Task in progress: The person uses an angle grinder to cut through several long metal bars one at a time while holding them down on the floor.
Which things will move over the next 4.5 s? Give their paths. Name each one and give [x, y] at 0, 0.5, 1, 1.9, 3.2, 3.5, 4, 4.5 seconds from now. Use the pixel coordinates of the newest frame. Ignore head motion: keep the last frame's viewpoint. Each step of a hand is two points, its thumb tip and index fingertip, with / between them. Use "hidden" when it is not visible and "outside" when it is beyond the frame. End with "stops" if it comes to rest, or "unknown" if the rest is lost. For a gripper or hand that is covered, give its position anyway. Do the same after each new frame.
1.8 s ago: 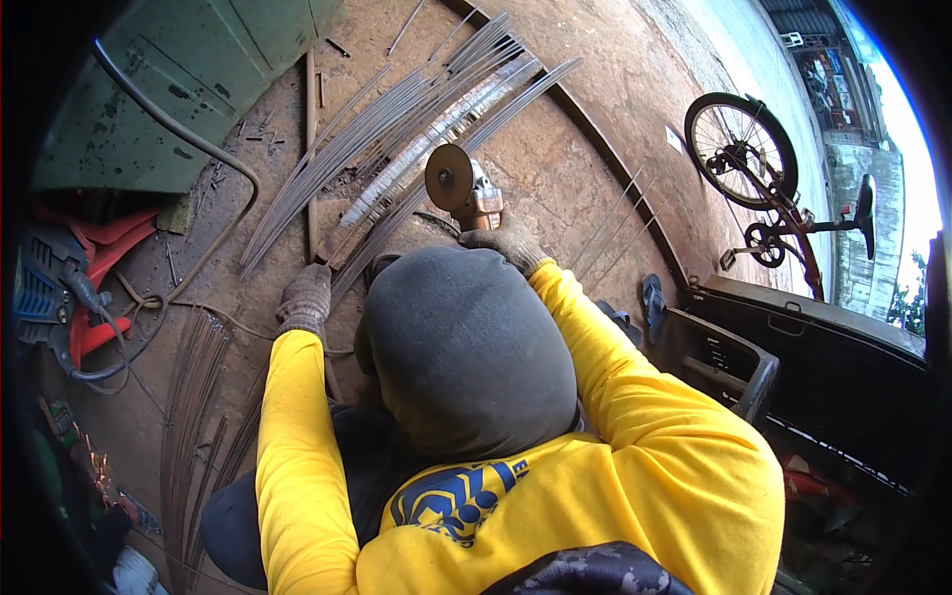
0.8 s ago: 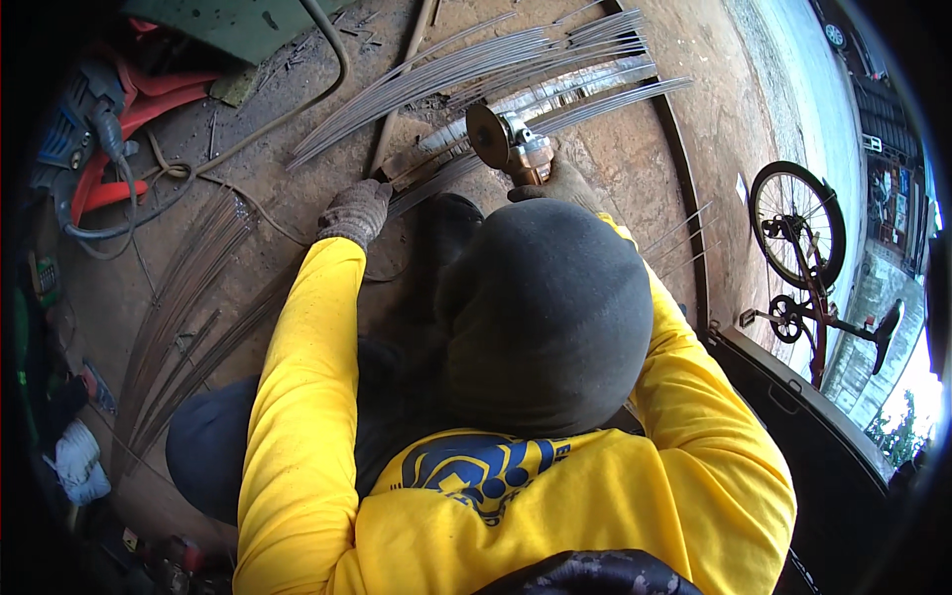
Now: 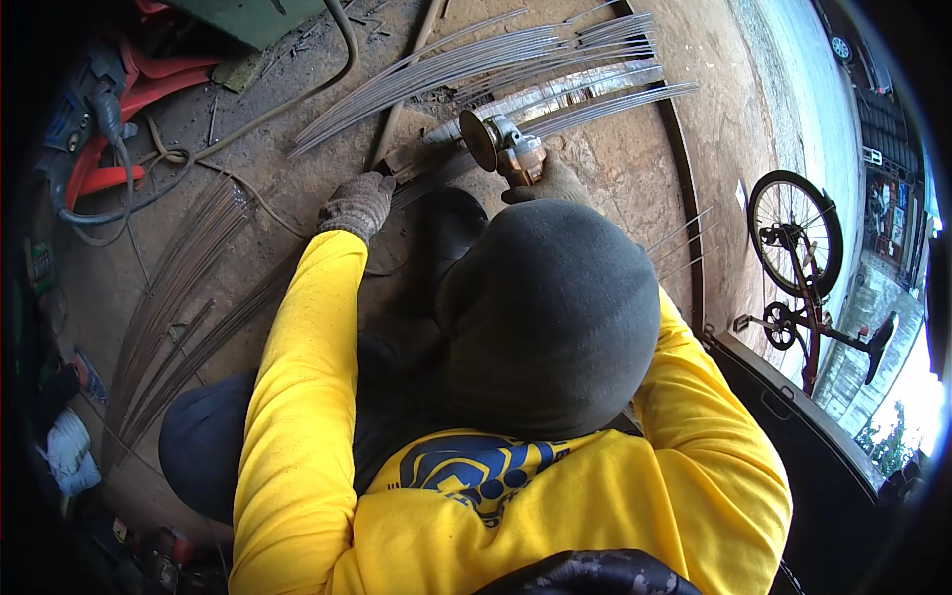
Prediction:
angle grinder: [513, 153] [508, 151] [539, 149] [524, 152] [518, 144] [519, 146] [519, 150] [521, 159]

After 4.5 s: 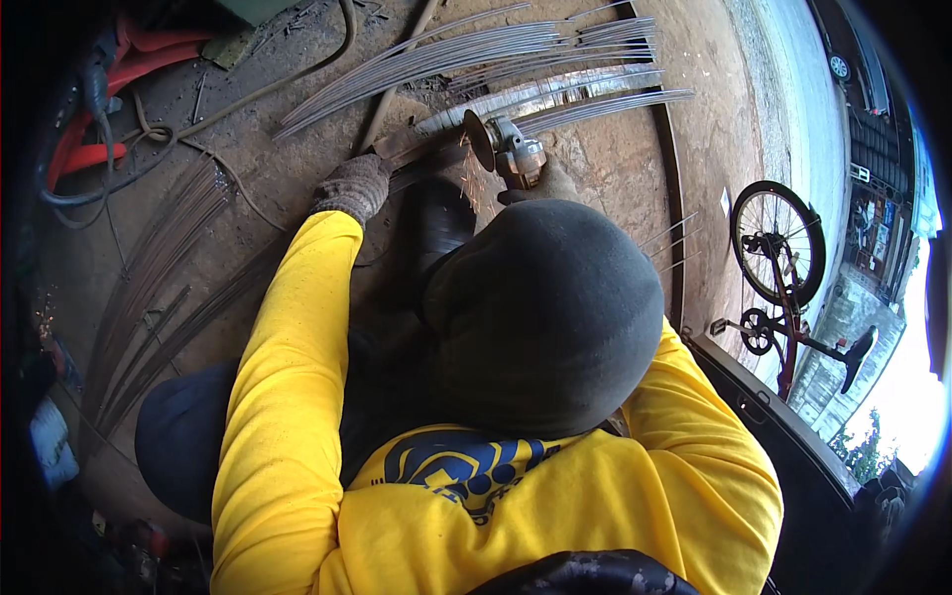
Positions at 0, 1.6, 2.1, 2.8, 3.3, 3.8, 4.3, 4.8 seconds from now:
right hand: [504, 199]/[540, 158] [510, 192]/[545, 160] [507, 194]/[542, 161] [502, 183]/[541, 144] [502, 183]/[538, 143] [499, 179]/[533, 144] [503, 189]/[543, 150] [503, 179]/[537, 144]

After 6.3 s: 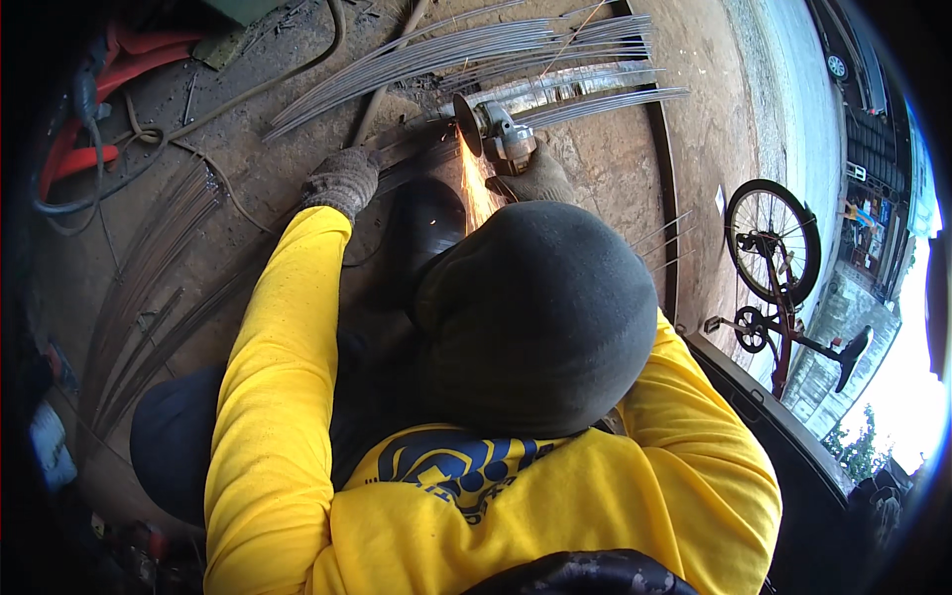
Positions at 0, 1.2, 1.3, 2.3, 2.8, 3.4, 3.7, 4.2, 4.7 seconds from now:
angle grinder: [506, 138] [543, 143] [535, 141] [553, 95] [528, 91] [536, 96] [594, 171] [585, 200] [592, 205]
left hand: [376, 150]/[359, 161] [365, 159]/[357, 163] [359, 160]/[352, 163] [505, 218]/[503, 207] [512, 212]/[510, 201] [509, 200]/[503, 180] [377, 154]/[359, 138] [341, 154]/[332, 159] [359, 141]/[351, 130]
right hand: [492, 183]/[530, 143] [519, 185]/[560, 161] [512, 186]/[553, 154] [535, 115]/[541, 98] [520, 106]/[523, 85] [497, 128]/[536, 112] [559, 182]/[577, 187] [565, 201]/[574, 210] [574, 203]/[599, 205]

